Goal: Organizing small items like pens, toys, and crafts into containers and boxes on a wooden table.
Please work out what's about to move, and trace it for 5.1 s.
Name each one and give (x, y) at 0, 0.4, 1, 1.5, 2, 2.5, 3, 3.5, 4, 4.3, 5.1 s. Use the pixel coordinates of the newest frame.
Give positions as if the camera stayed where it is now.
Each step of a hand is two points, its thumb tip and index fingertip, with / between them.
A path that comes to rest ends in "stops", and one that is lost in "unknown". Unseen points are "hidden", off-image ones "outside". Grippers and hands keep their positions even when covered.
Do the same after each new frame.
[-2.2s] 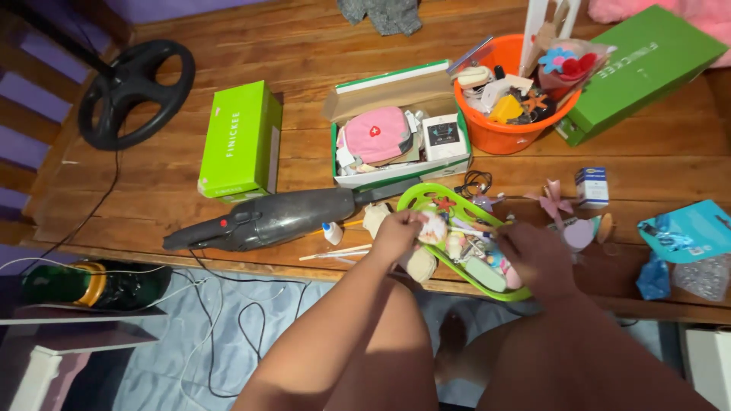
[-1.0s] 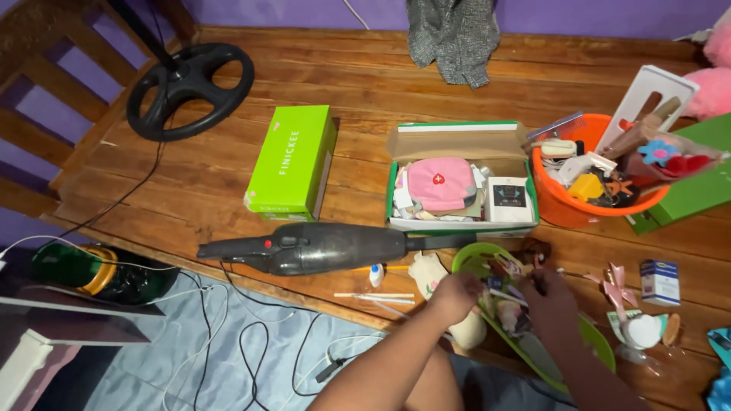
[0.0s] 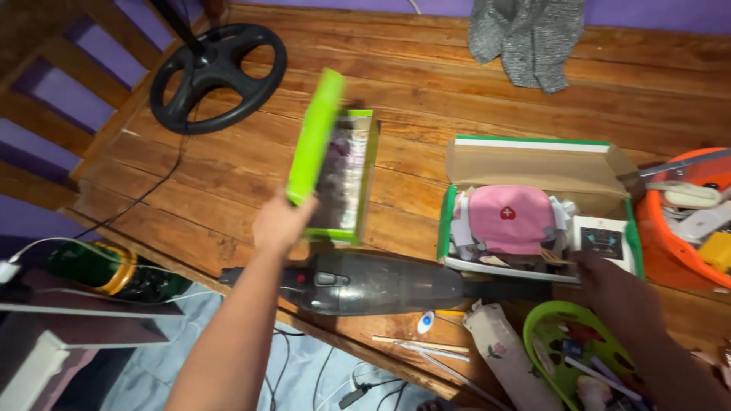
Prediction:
lime green shoebox with lid: (338, 169) (349, 178) (353, 170) stops
green oval plastic basket: (588, 363) (588, 363) (588, 363) (588, 363) (616, 389) outside stops
lavender pen: (600, 378) (600, 378) hidden hidden (642, 378) outside outside outside outside outside outside
white pen with blue band: (585, 368) (585, 368) hidden hidden (634, 382) outside outside outside outside outside outside
left hand: (317, 198)/(292, 189) (237, 207)/(260, 215) (252, 215)/(207, 203) (606, 391)/(611, 382) (583, 357)/(588, 346) (619, 409)/outside (513, 368)/(545, 385) (484, 350)/(517, 333) (510, 349)/(559, 330) (535, 336)/(568, 323) (576, 368)/(619, 333)
right hand: (577, 280)/(577, 259) (573, 272)/(574, 260) (577, 269)/(582, 252) (723, 398)/(707, 388) outside/(691, 403) (687, 363)/(656, 352) (556, 372)/(546, 337) (571, 381)/(552, 379) outside outside outside

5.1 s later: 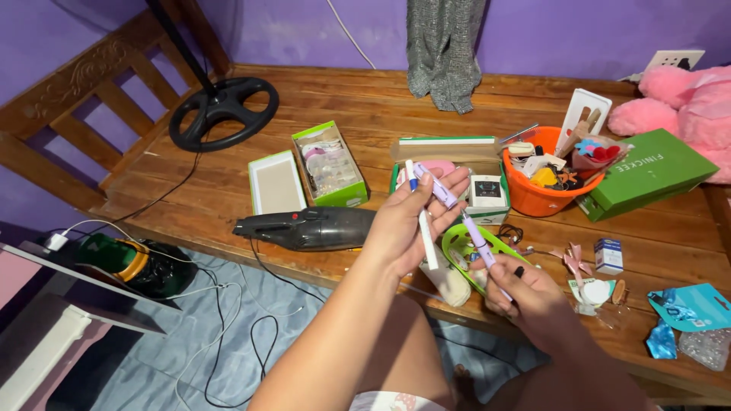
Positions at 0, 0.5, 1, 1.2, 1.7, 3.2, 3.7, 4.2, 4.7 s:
lavender pen: (481, 249) (475, 221) (454, 270) (433, 294) (368, 289) (383, 279) stops
white pen with blue band: (421, 217) (452, 237) (444, 298) (441, 303) (385, 294) (376, 286) stops
mint green case: (529, 323) (529, 323) (529, 323) (529, 323) (529, 323) (529, 323) (512, 338) (555, 272) (558, 277)
small white labeled bottle: hidden hidden hidden hidden hidden (480, 291) (463, 220) (450, 224) (464, 224)
left hand: (424, 176)/(444, 169) (461, 201)/(477, 198) (443, 262)/(452, 262) (438, 286)/(440, 284) (380, 288)/(359, 291) (475, 278)/(487, 268) (461, 209)/(461, 210) (440, 215)/(441, 214) (457, 218)/(454, 215)
right hand: (497, 267)/(474, 271) (494, 255)/(474, 252) (471, 285)/(469, 306) (473, 303)/(471, 310) (534, 313)/(530, 310) (531, 293)/(522, 294) (508, 349)/(515, 337) (549, 291)/(546, 286) (560, 300)/(559, 299)

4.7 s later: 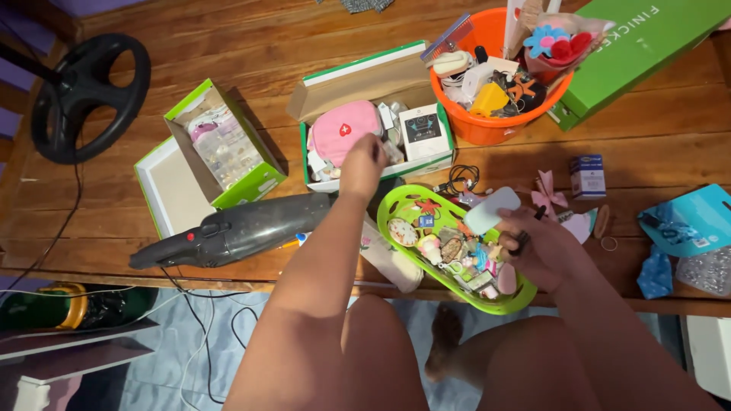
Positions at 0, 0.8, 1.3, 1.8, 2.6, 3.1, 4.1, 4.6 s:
mint green case: (491, 211) (539, 226) (550, 235) (591, 213) (570, 210) (590, 234) (622, 243) (622, 243)
pastel teardrop-shaped item: (580, 226) (580, 226) (580, 226) (580, 226) (555, 234) (576, 251) (589, 251) (589, 251)
blue charm keychain: (480, 256) hidden hidden hidden (458, 223) (459, 221) (456, 228) (430, 186)
left hand: (381, 148)/(377, 145) (525, 220)/(525, 217) (524, 229)/(515, 219) (479, 244)/(469, 235) (440, 223)/(442, 214) (440, 219)/(447, 210) (447, 256)/(452, 234) (433, 190)/(433, 196)
right hand: (510, 217)/(509, 215) (544, 218)/(543, 218) (541, 218)/(541, 221) (595, 212)/(591, 220) (552, 224)/(598, 195) (571, 247)/(598, 235) (504, 274)/(508, 262) (495, 240)/(511, 237)

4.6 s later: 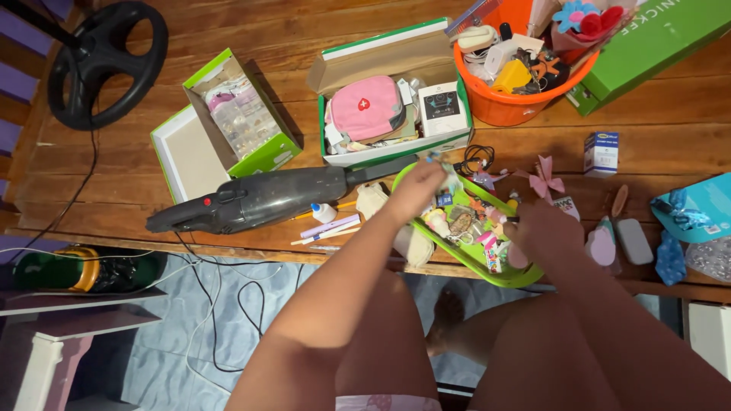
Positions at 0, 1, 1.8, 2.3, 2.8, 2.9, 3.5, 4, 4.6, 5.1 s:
blue charm keychain: (441, 169) (428, 207) (423, 192) (409, 123) (400, 115) stops
ice cream keychain: (441, 221) (441, 221) (441, 221) (445, 221) (446, 163) (431, 173) (372, 174) (383, 118) (392, 134) hidden
brown charm keychain: (461, 223) (461, 223) hidden hidden (457, 177) (453, 180) (440, 113) (417, 133) (413, 139) hidden
left hand: (444, 174)/(443, 180) (419, 203)/(431, 192) (415, 176)/(426, 177) (399, 137)/(420, 104) (427, 145)/(433, 137) (438, 165)/(450, 164) (384, 166)/(394, 164) (395, 132)/(391, 117) (398, 152)/(398, 140) (398, 150)/(406, 142)
right hand: (504, 227)/(520, 225) (496, 241)/(498, 238) (475, 228)/(478, 224) (458, 237)/(458, 222) (460, 172)/(469, 174) (461, 176)/(459, 174) (448, 109)/(444, 115) (420, 143)/(424, 131) (412, 142)/(413, 131) (460, 215)/(458, 205)

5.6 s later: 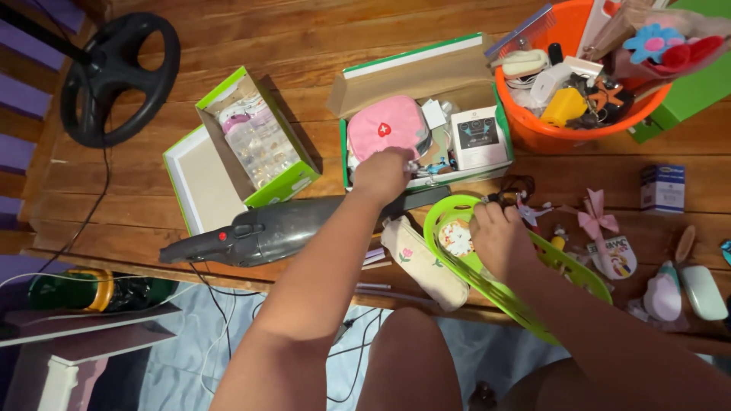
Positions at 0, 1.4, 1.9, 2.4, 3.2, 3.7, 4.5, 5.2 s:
ice cream keychain: hidden hidden hidden hidden (435, 179) (456, 204) (490, 245) (485, 245)
pink and white paw-top tube: hidden hidden (598, 266) (624, 300) (497, 177) (475, 138) (558, 274) (559, 284)
left hand: (406, 173)/(414, 157) (435, 171)/(424, 152) (498, 259)/(494, 244) (524, 238)/(498, 226) (459, 196)/(454, 189) (429, 171)/(434, 168) (501, 224)/(502, 219) (503, 228)/(499, 216)
right hand: (481, 235)/(481, 228) (531, 271)/(534, 271) (600, 263)/(593, 262) (589, 278)/(586, 282) (478, 187)/(476, 183) (470, 155)/(476, 142) (562, 235)/(531, 224) (560, 230)/(525, 209)

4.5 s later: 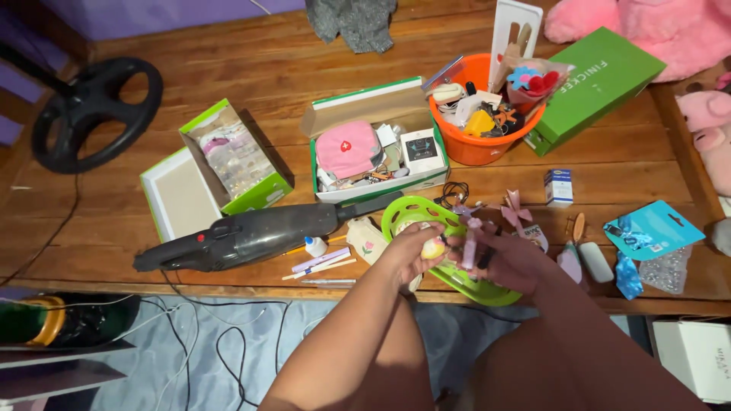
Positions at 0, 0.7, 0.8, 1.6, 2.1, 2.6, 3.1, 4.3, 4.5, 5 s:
ice cream keychain: (433, 248) (425, 239) (425, 236) (404, 261) (385, 283) (395, 283) (425, 309) (397, 277) (389, 279) (376, 296)
pink and white paw-top tube: (471, 244) (461, 230) (458, 232) (446, 220) (474, 188) (460, 214) (468, 233) (467, 255) (452, 243) (456, 229)
left hand: (439, 228)/(441, 226) (436, 220)/(433, 212) (433, 219)/(436, 209) (454, 242)/(438, 226) (389, 227)/(407, 245) (428, 235)/(437, 233) (459, 262)/(475, 262) (436, 306)/(448, 288) (429, 302)/(427, 271) (421, 270)/(430, 264)
right hand: (479, 228)/(459, 223) (472, 217)/(451, 207) (470, 219)/(446, 206) (465, 196)/(459, 202) (517, 172)/(497, 167) (486, 185)/(473, 187) (459, 195)/(458, 207) (478, 263)/(459, 258) (472, 226)/(462, 228) (484, 226)/(461, 213)

